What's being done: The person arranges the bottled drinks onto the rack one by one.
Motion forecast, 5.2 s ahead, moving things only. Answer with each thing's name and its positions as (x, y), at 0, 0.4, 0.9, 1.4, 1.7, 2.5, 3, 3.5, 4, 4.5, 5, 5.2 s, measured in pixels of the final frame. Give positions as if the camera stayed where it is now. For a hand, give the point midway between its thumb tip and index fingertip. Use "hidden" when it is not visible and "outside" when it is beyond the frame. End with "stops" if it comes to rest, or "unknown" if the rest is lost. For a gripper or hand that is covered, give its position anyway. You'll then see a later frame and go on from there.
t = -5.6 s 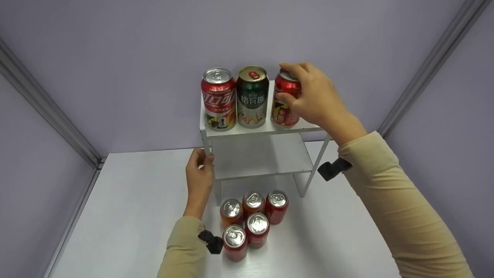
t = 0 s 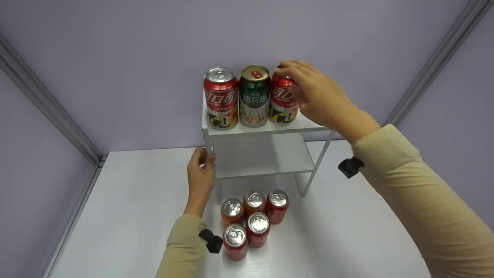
red Coca-Cola can: (277, 206) (277, 206) (277, 206) (277, 206) (277, 206) (277, 206) (277, 206) (276, 206) (276, 206) (280, 207) (289, 207) (294, 207)
right hand: (283, 81) (283, 88) (278, 133) (281, 169) (278, 185) (277, 202) (271, 202) (268, 202) (269, 202) (272, 204) (282, 202) (288, 203)

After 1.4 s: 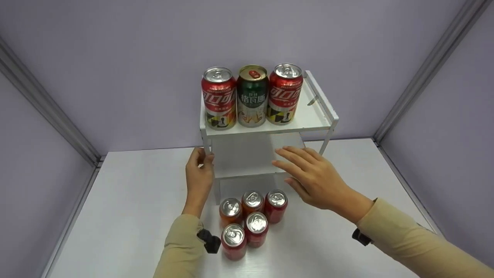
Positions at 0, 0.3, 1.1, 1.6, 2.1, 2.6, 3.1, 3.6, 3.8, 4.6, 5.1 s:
red Coca-Cola can: (276, 206) (276, 206) (276, 206) (276, 206) (274, 206) (274, 206) (278, 207) (287, 206) (292, 206) (308, 187) (321, 161)
right hand: (279, 168) (277, 185) (275, 202) (270, 202) (266, 202) (268, 202) (271, 203) (280, 202) (286, 202) (303, 181) (316, 152)

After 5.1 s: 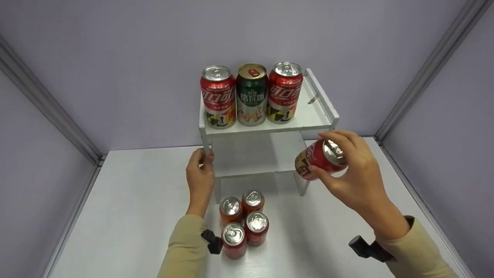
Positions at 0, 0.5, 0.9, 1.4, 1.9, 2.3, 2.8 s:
red Coca-Cola can: (320, 160) (322, 132) (324, 113) (318, 102) (315, 98) stops
right hand: (315, 151) (318, 120) (319, 100) (312, 86) (308, 80) (306, 77) (306, 76)

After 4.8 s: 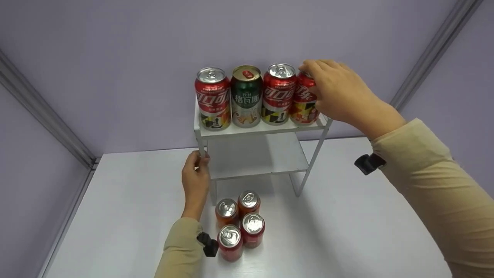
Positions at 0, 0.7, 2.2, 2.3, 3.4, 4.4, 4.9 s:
right hand: (306, 80) (303, 80) (306, 83) (304, 79) (310, 86) (339, 118) (335, 137)

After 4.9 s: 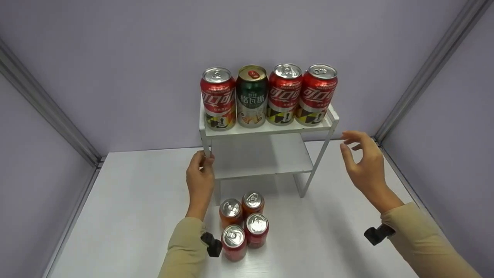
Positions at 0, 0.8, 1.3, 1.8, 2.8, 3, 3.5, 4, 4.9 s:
left hand: (214, 156) (214, 156) (215, 156) (215, 157) (235, 233) (240, 235) (243, 236) (243, 240) (238, 240)
right hand: (342, 138) (323, 146) (320, 150) stops

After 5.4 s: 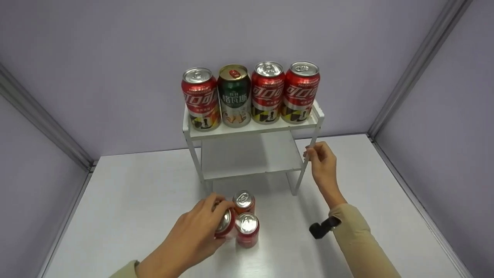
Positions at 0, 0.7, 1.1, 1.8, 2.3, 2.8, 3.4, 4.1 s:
red Coca-Cola can: (224, 224) (250, 198) (263, 191) (278, 175) (284, 161) (288, 153) stops
left hand: (232, 220) (256, 193) (270, 185) (285, 170) (290, 157) (294, 147) (294, 142) (292, 142)

